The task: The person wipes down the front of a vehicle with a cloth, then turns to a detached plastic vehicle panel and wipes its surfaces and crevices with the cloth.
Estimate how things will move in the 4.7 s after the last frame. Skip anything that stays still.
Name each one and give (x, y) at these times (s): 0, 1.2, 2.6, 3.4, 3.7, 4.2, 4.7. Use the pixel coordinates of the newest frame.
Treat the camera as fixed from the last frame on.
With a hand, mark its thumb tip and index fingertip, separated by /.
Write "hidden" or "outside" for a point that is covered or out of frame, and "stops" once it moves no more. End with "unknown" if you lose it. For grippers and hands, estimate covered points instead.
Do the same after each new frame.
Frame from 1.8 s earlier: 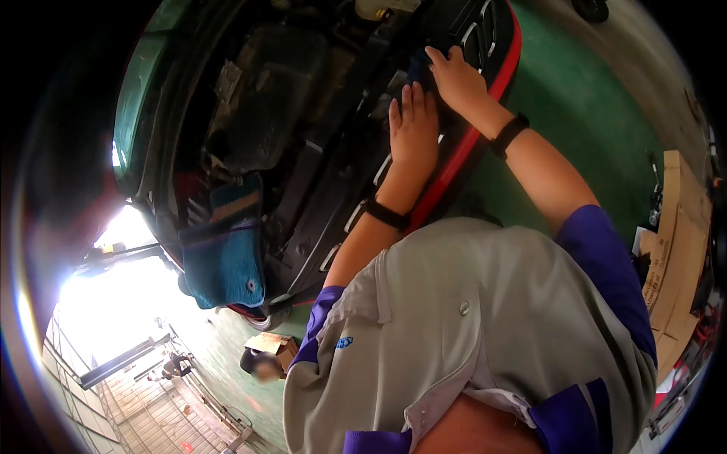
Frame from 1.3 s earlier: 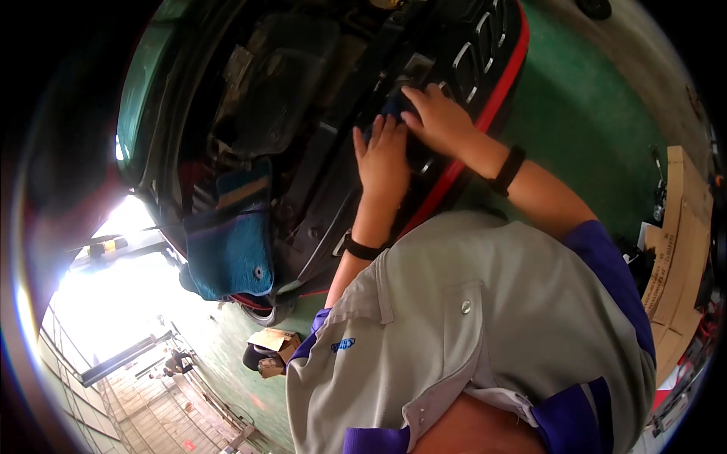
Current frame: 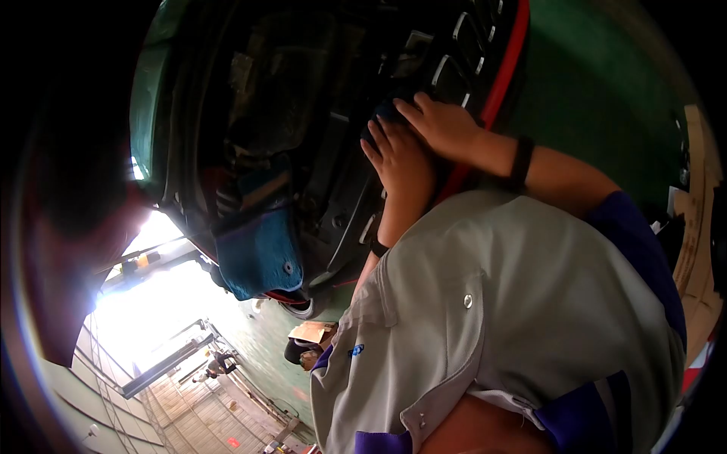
dark gray and blue cleaning cloth: (389, 113) (382, 107) (432, 39) (344, 113) (346, 114) (401, 117) (473, 117)
left hand: (415, 141)/(393, 121) (406, 136)/(389, 115) (447, 80)/(444, 50) (383, 132)/(350, 115) (386, 135)/(356, 119) (415, 150)/(413, 133) (458, 157)/(462, 135)
right hand: (413, 127)/(398, 103) (402, 118)/(385, 94) (450, 52)/(443, 22) (357, 112)/(358, 102) (362, 114)/(353, 92) (428, 132)/(414, 102) (487, 113)/(498, 102)

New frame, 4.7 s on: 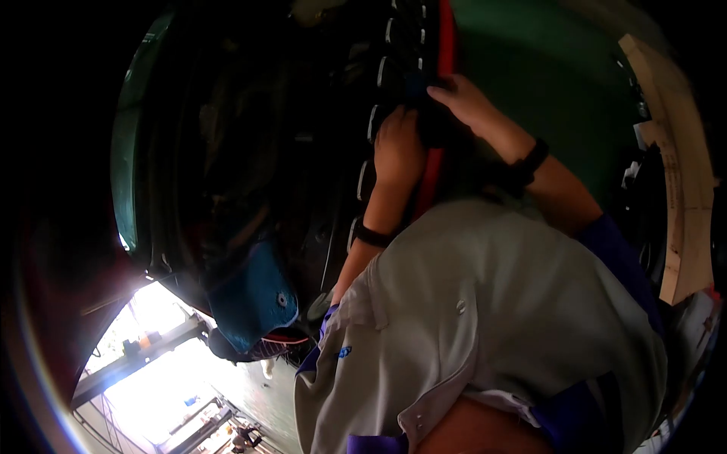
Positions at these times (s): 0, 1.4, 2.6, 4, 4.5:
dark gray and blue cleaning cloth: (419, 94) (551, 171) (677, 260) (679, 335) (676, 328)
left hand: (416, 132)/(413, 110) (550, 174)/(558, 162) (684, 263)/(679, 265) (696, 333)/(691, 330) (662, 279)/(654, 273)
right hand: (429, 87)/(439, 79) (571, 171)/(569, 148) (678, 348)/(699, 337) (662, 349)/(671, 328) (679, 339)/(681, 333)

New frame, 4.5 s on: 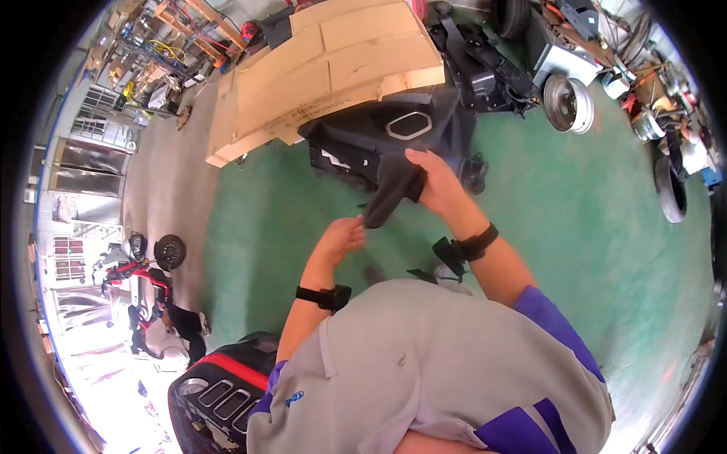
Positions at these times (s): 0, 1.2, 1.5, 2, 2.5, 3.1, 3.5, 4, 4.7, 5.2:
dark gray and blue cleaning cloth: (394, 184) (329, 144) (356, 158) (347, 158) (327, 151) (297, 127) (312, 114) (358, 144) (400, 144) (357, 128)
left hand: (359, 217)/(363, 222) (296, 139)/(322, 130) (301, 135)/(334, 145) (311, 163)/(309, 147) (300, 177)/(303, 183) (285, 126)/(302, 128) (314, 116)/(319, 117) (352, 140)/(362, 141) (366, 150)/(365, 148) (345, 139)/(351, 139)
right hand: (410, 154)/(402, 153) (358, 96)/(352, 86) (440, 100)/(415, 90) (401, 111)/(393, 111) (365, 100)/(372, 97) (303, 116)/(303, 107) (312, 130)/(315, 129) (358, 148)/(370, 148) (401, 156)/(402, 148) (356, 136)/(354, 130)

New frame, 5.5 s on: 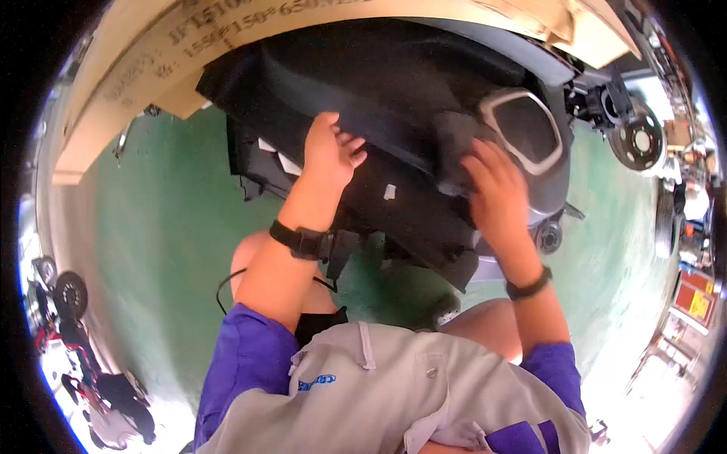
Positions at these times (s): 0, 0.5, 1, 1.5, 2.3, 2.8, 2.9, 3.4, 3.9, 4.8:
dark gray and blue cleaning cloth: (460, 150) (336, 78) (412, 108) (374, 92) (378, 71) (438, 80) (431, 81) (402, 87) (329, 52) (367, 51)
left hand: (336, 115)/(341, 127) (309, 107)/(336, 107) (319, 106)/(337, 119) (322, 117)/(315, 109) (350, 93)/(357, 72) (377, 70)/(387, 72) (337, 45)/(368, 45) (404, 126)/(402, 85) (313, 73)/(308, 48) (345, 46)/(354, 32)
right hand: (478, 188)/(467, 158) (334, 104)/(313, 79) (414, 137)/(401, 104) (378, 112)/(370, 83) (369, 83)/(381, 59) (515, 70)/(482, 65) (523, 69)/(512, 66) (421, 113)/(437, 85) (322, 62)/(324, 39) (357, 46)/(371, 31)

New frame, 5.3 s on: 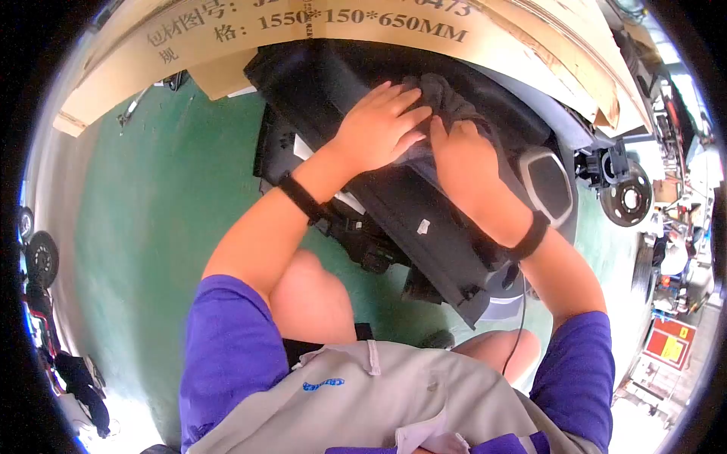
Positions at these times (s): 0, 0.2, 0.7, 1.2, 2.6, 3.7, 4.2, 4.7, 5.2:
dark gray and blue cleaning cloth: (435, 109) (394, 95) (383, 94) (398, 114) (494, 220) (504, 257) (515, 229) (535, 261) (542, 225)
left hand: (418, 133)/(423, 109) (381, 78)/(385, 66) (362, 80)/(357, 70) (377, 118)/(370, 105) (478, 227)/(473, 220) (491, 251)/(499, 247) (500, 224)/(515, 222) (520, 266)/(530, 264) (513, 218)/(537, 202)
right hand: (440, 146)/(440, 125) (402, 93)/(400, 85) (388, 88)/(388, 76) (409, 145)/(400, 129) (499, 245)/(501, 225) (512, 277)/(513, 257) (504, 264)/(512, 245) (532, 283)/(536, 277) (540, 251)/(548, 240)

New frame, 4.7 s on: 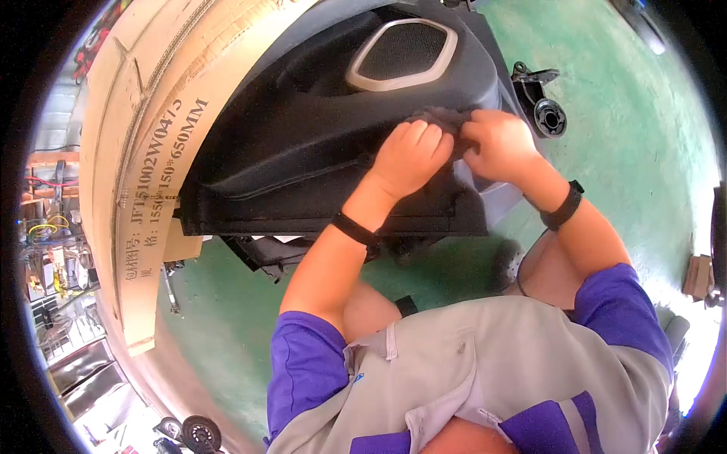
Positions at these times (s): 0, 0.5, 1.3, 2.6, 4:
dark gray and blue cleaning cloth: (448, 129) (394, 105) (460, 51) (436, 31) (432, 45)
left hand: (437, 151)/(443, 140) (355, 139)/(365, 97) (465, 48)/(454, 33) (414, 30)/(407, 15) (408, 49)/(423, 29)
right hand: (472, 150)/(472, 140) (425, 123)/(413, 107) (483, 44)/(479, 34) (470, 38)/(466, 25) (451, 66)/(457, 39)

